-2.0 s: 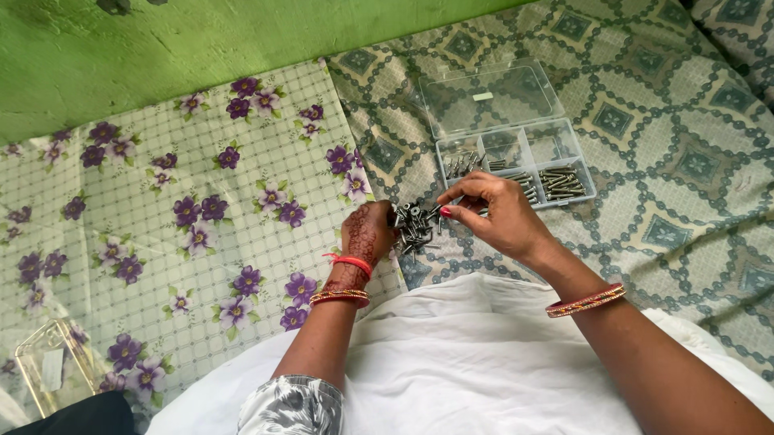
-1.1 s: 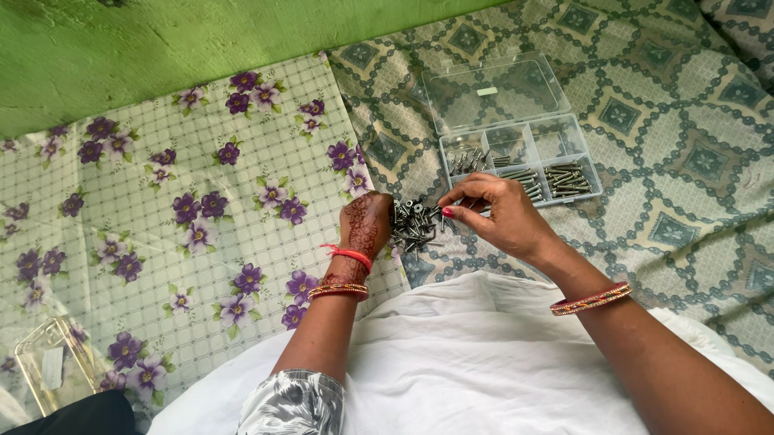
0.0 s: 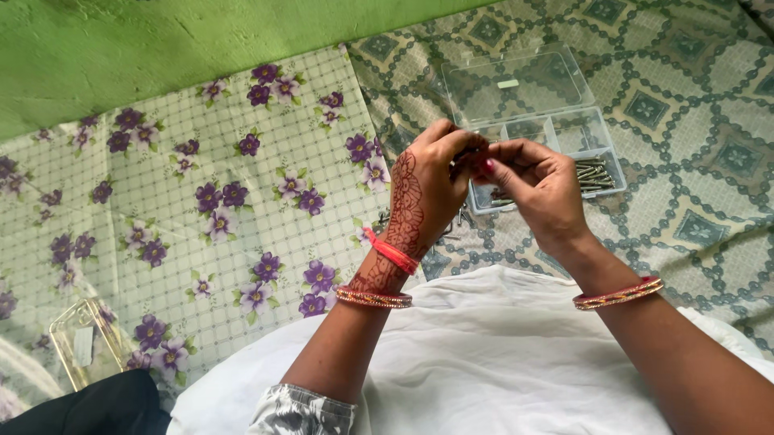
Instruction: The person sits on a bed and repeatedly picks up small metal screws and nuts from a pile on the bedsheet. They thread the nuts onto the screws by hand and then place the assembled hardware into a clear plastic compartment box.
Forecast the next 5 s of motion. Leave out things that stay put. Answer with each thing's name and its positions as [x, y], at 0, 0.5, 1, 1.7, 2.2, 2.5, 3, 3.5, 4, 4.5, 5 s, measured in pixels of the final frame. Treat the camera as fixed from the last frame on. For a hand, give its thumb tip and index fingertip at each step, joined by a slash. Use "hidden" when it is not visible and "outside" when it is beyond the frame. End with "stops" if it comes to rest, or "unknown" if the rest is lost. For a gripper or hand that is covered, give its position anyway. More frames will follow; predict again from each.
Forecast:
small silver screw: [471, 174] [482, 155] [480, 157] [481, 154] [482, 154] [483, 155] [480, 157] [483, 156] [515, 138] [498, 141] [496, 146]
left hand: [472, 158]/[478, 142] [475, 160]/[478, 148] [466, 159]/[473, 154] [469, 158]/[477, 149] [467, 156]/[472, 149] [472, 156]/[474, 148] [467, 155]/[468, 150] [478, 158]/[473, 150] [443, 169]/[438, 151] [431, 177]/[424, 162] [431, 183]/[423, 164]
right hand: [491, 165]/[484, 151] [497, 156]/[490, 152] [490, 161]/[489, 153] [493, 159]/[490, 152] [493, 157]/[490, 151] [494, 156]/[490, 151] [495, 161]/[489, 155] [498, 161]/[494, 151] [527, 135]/[528, 130] [504, 135]/[505, 128] [503, 140]/[505, 132]

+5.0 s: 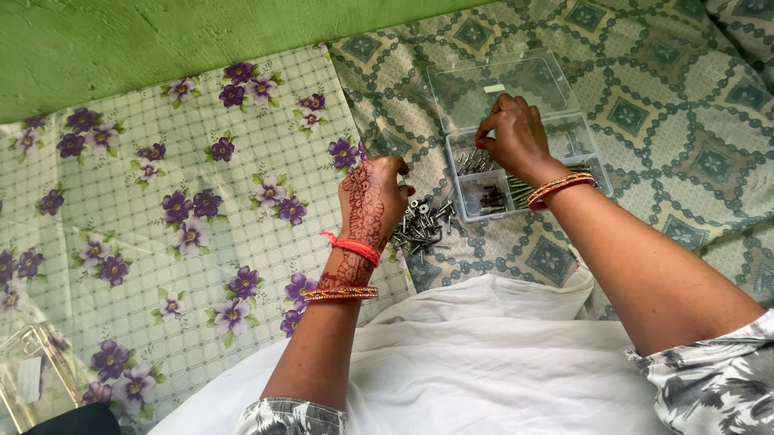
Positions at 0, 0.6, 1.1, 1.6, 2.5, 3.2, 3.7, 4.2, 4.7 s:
left hand: [411, 189]/[403, 170] [408, 193]/[399, 173] [390, 189]/[395, 185] [395, 234]/[397, 198] [412, 217]/[421, 211] [382, 224]/[377, 197] [361, 204]/[363, 197] [391, 176]/[393, 173] [456, 161]/[462, 158]
right hand: [479, 146]/[481, 139] [480, 147]/[481, 141] [480, 126]/[482, 120] [470, 181]/[461, 173] [472, 176]/[463, 166] [468, 180]/[460, 171] [466, 180]/[459, 171] [465, 178]/[458, 166] [469, 159]/[461, 149]

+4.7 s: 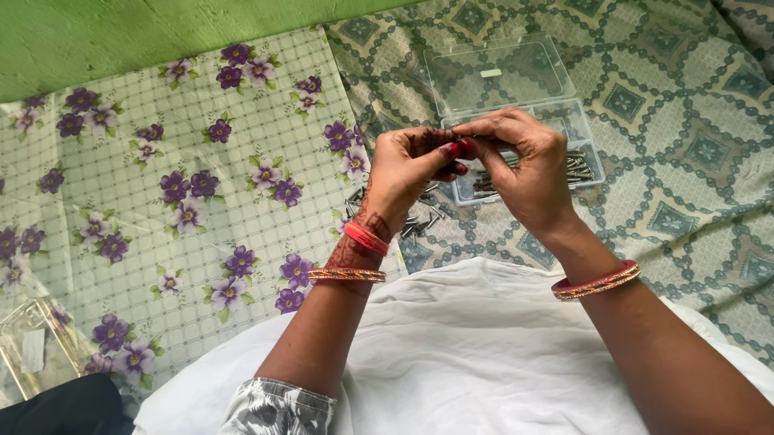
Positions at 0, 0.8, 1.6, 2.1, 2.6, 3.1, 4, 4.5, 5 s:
small silver screw: [456, 140] [458, 137] [458, 133] [461, 140] [457, 136] [458, 136] [456, 135] [484, 109] [471, 129]
left hand: [455, 142]/[462, 139] [451, 145]/[453, 133] [447, 137]/[445, 139] [452, 138]/[455, 135] [447, 137]/[453, 129] [449, 137]/[450, 130] [451, 135]/[449, 130] [436, 140]/[437, 94] [423, 144]/[419, 124]
right hand: [469, 140]/[460, 129] [468, 137]/[465, 133] [470, 131]/[463, 133] [472, 138]/[468, 136] [469, 137]/[465, 135] [468, 134]/[465, 132] [470, 132]/[465, 129] [499, 110]/[499, 103] [473, 122]/[476, 117]

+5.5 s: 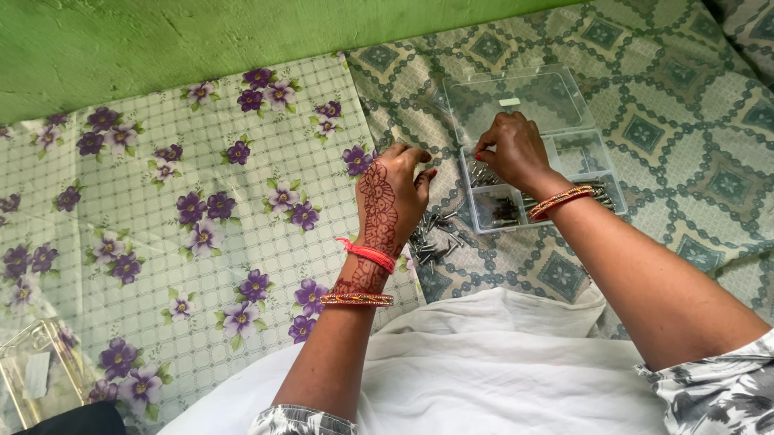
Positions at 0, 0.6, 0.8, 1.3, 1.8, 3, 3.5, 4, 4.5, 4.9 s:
small silver screw: hidden hidden hidden hidden [443, 168] [471, 155] [468, 153] [470, 147] [460, 155] [459, 159]
left hand: [431, 170]/[426, 159] [401, 180]/[405, 178] [389, 195]/[389, 195] [378, 215]/[379, 211] [440, 165]/[440, 163] [469, 155]/[463, 153] [468, 155]/[461, 151] [468, 145]/[458, 145] [456, 146]/[448, 156] [448, 159]/[447, 168]
right hand: [479, 158]/[481, 152] [481, 143]/[483, 135] [485, 146]/[485, 132] [477, 183]/[472, 163] [475, 173]/[470, 146] [483, 156]/[477, 154] [481, 156]/[477, 152] [481, 145]/[478, 142] [471, 152]/[469, 152] [469, 157]/[467, 157]

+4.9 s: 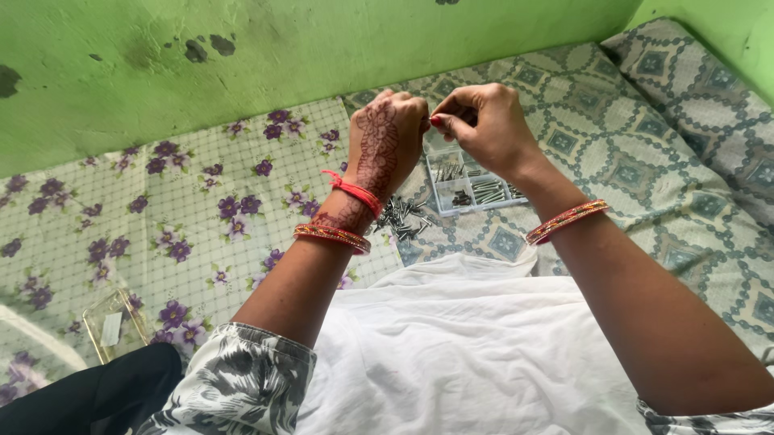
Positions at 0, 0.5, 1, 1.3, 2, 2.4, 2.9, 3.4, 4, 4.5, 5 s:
small silver screw: [429, 118] [427, 117] [433, 111] [465, 136] [467, 150] [462, 150] [463, 147] hidden hidden hidden hidden
small silver screw: hidden hidden hidden hidden hidden hidden hidden hidden hidden [368, 192] [375, 173]
left hand: [418, 117]/[418, 127] [417, 115]/[417, 124] [423, 114]/[423, 111] [408, 165]/[406, 132] [385, 183]/[379, 162] [384, 186]/[379, 168] [378, 189]/[374, 169] [360, 216]/[353, 201] [362, 210]/[362, 207] [371, 195]/[377, 184] [382, 174]/[389, 165]
right hand: [438, 116]/[437, 118] [435, 112]/[432, 109] [440, 109]/[441, 113] [467, 135]/[472, 131] [476, 140]/[475, 143] [473, 145]/[473, 146] [470, 142]/[469, 141] [395, 175]/[391, 172] [390, 191]/[382, 192] [395, 215]/[395, 208] [405, 205]/[402, 204]

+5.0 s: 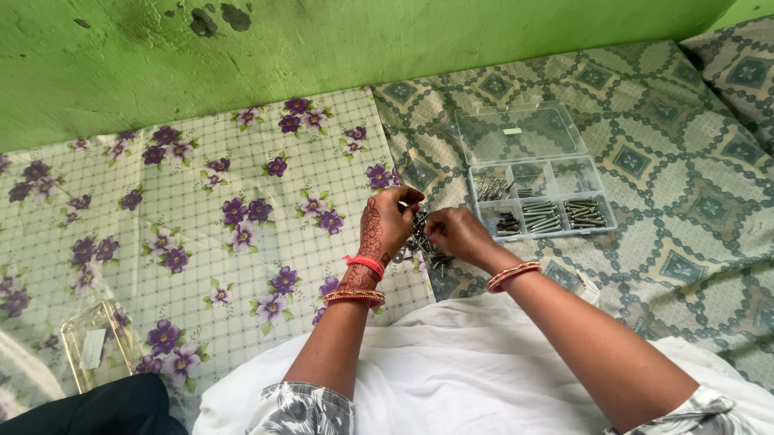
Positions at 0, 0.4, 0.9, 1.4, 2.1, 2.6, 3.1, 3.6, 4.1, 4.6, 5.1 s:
small silver screw: [405, 205] [411, 212] [411, 208] [414, 209] [461, 183] [461, 182] [461, 178] [456, 184] [458, 189] [457, 189] [455, 195]
left hand: [412, 207]/[420, 197] [416, 214]/[427, 205] [419, 212]/[429, 200] [425, 214]/[434, 200] [461, 187]/[456, 179] [457, 183]/[456, 178] [457, 178]/[451, 180] [454, 184]/[445, 186] [456, 190]/[455, 188] [450, 187]/[443, 189] [456, 192]/[446, 192]
right hand: [433, 237]/[430, 236] [443, 263]/[443, 264] [444, 274]/[442, 273] [440, 256]/[439, 256] [473, 184]/[468, 174] [470, 183]/[469, 180] [471, 179]/[469, 180] [468, 185]/[463, 182] [471, 190]/[466, 184] stops

